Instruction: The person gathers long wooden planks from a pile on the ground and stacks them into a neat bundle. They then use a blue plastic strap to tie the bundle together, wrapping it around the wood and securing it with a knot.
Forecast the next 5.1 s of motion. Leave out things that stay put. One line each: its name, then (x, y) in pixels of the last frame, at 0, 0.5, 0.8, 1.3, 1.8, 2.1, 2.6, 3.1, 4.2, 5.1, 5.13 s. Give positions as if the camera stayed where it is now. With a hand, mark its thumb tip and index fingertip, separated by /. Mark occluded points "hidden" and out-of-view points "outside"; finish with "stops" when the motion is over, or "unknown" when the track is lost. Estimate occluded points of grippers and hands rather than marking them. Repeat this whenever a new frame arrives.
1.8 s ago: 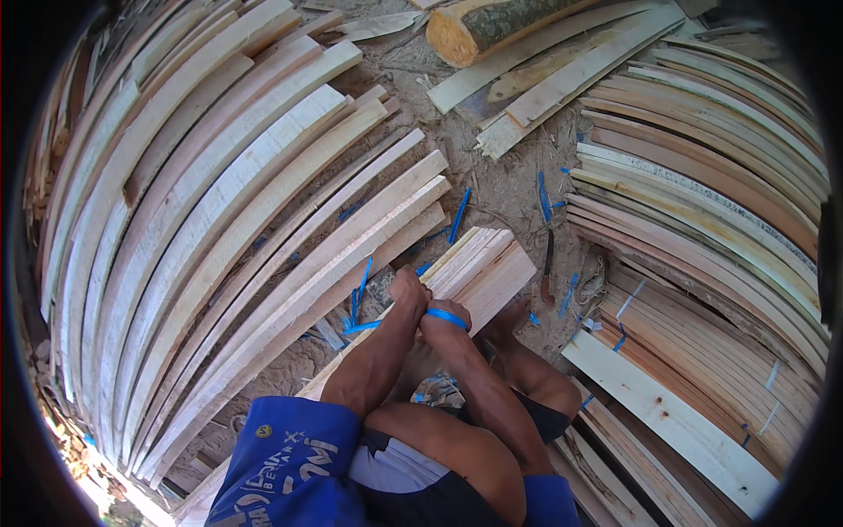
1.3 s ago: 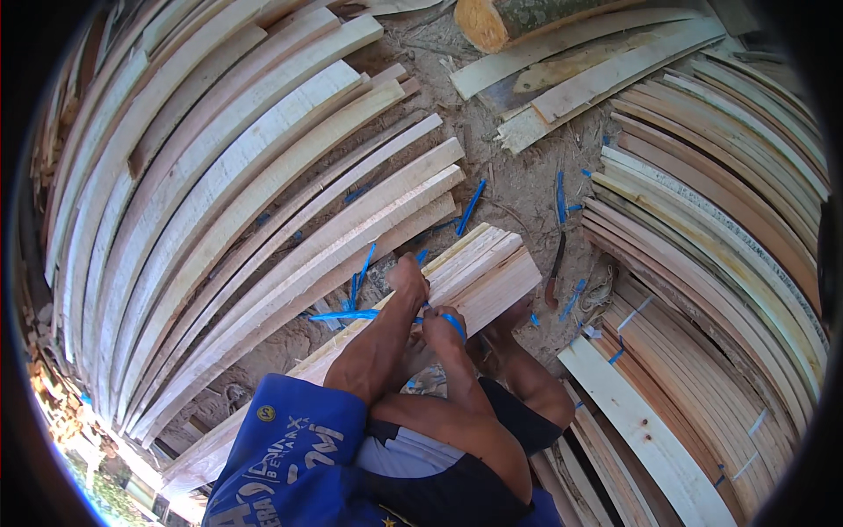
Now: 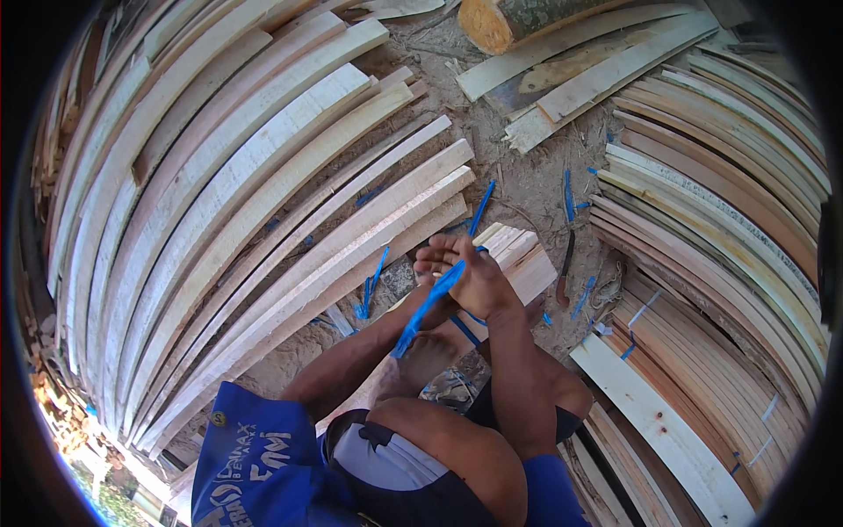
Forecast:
blue plastic strap: (439, 292) (418, 270) (405, 287) (415, 276) (410, 297) (394, 319) (422, 321) (427, 310) (302, 445) (396, 455) (400, 452)
machete with curved wooden handle: (566, 266) (566, 266) (566, 266) (566, 266) (566, 266) (566, 266) (561, 267) (509, 352) (562, 248) (415, 398) (403, 404)
left hand: (459, 302)/(462, 293) (449, 301)/(449, 296) (446, 293)/(446, 289) (427, 274)/(426, 286) (417, 263)/(416, 268) (395, 262)/(403, 275) (403, 267)/(382, 249) (417, 319)/(402, 322) (259, 437)/(273, 429) (376, 456)/(386, 452) (375, 450)/(385, 446)
right hand: (461, 237)/(447, 252) (448, 308)/(452, 303) (446, 296)/(453, 284) (474, 338)/(477, 347) (464, 334)/(457, 354) (580, 293)/(573, 291) (557, 289)/(560, 292) (535, 378)/(541, 356) (573, 275)/(585, 272) (462, 447)/(463, 447) (443, 454)/(445, 453)

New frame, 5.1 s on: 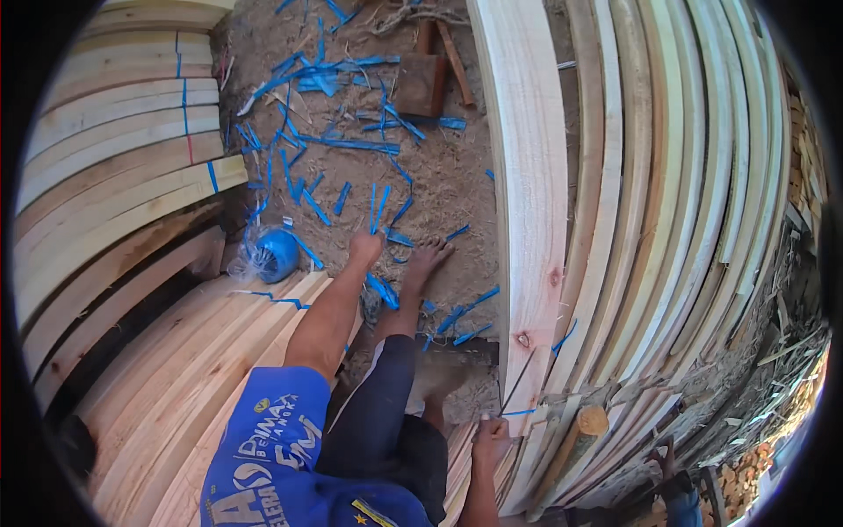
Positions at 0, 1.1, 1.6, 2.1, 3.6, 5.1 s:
blue plastic strap: (375, 267) (354, 244) (334, 424) hidden (294, 112) hidden
machete with curved wooden handle: (512, 389) (481, 379) (590, 312) hidden (493, 86) (575, 51)
left hand: (385, 232)/(380, 240) (351, 220)/(362, 230) (197, 365)/(231, 373) unknown
right hand: (481, 426)/(487, 433) (441, 414)/(451, 414) (553, 356)/(551, 365) unknown

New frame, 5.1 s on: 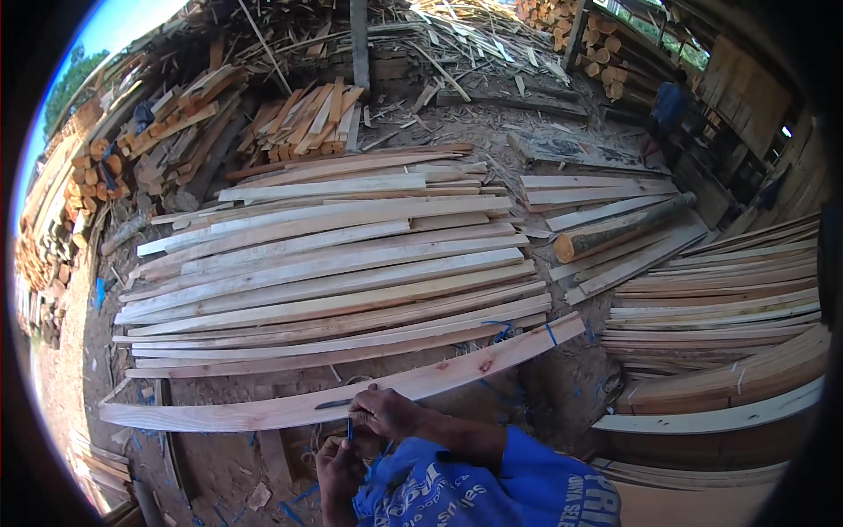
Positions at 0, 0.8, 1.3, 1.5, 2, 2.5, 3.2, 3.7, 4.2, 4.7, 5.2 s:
blue plastic strap: (350, 430) (342, 427) (342, 428) (348, 428) (341, 440) (357, 456) (350, 430) (351, 426) (353, 431) (363, 429) (370, 436)
left hand: (339, 440)/(345, 445) (349, 430)/(347, 423) (340, 429)/(349, 438) (344, 430)/(344, 427) (338, 445)/(342, 443) (355, 451)/(360, 458) (346, 435)/(348, 432) (343, 429)/(349, 430) (345, 432)/(352, 437) (360, 436)/(361, 433) (358, 439)/(358, 438)
right hand: (351, 419)/(354, 415) (349, 422)/(348, 417) (348, 431)/(350, 426) (353, 428)/(360, 427) (355, 439)/(351, 434) (363, 452)/(355, 448) (355, 431)/(352, 423) (356, 432)/(354, 420) (356, 435)/(352, 425) (366, 423)/(368, 423) (366, 427)/(365, 425)

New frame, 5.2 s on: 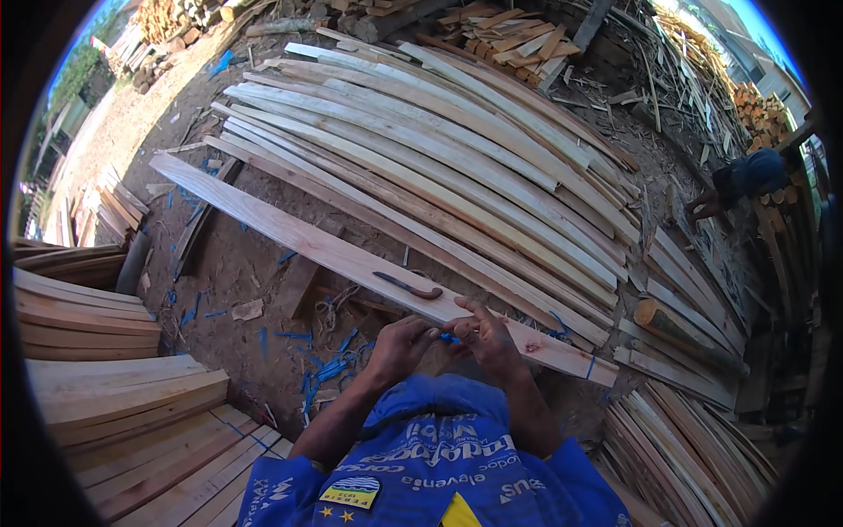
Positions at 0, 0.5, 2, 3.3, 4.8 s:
blue plastic strap: (448, 339) (386, 332) (414, 321) (433, 307) (463, 300)
left hand: (434, 333)/(432, 332) (393, 292)/(381, 308) (394, 327)/(393, 332) (405, 313)/(406, 322) (414, 332)/(406, 329)
right hand: (455, 328)/(450, 325) (395, 340)/(404, 345) (432, 318)/(444, 318) (411, 325)/(412, 317) (486, 283)/(474, 297)

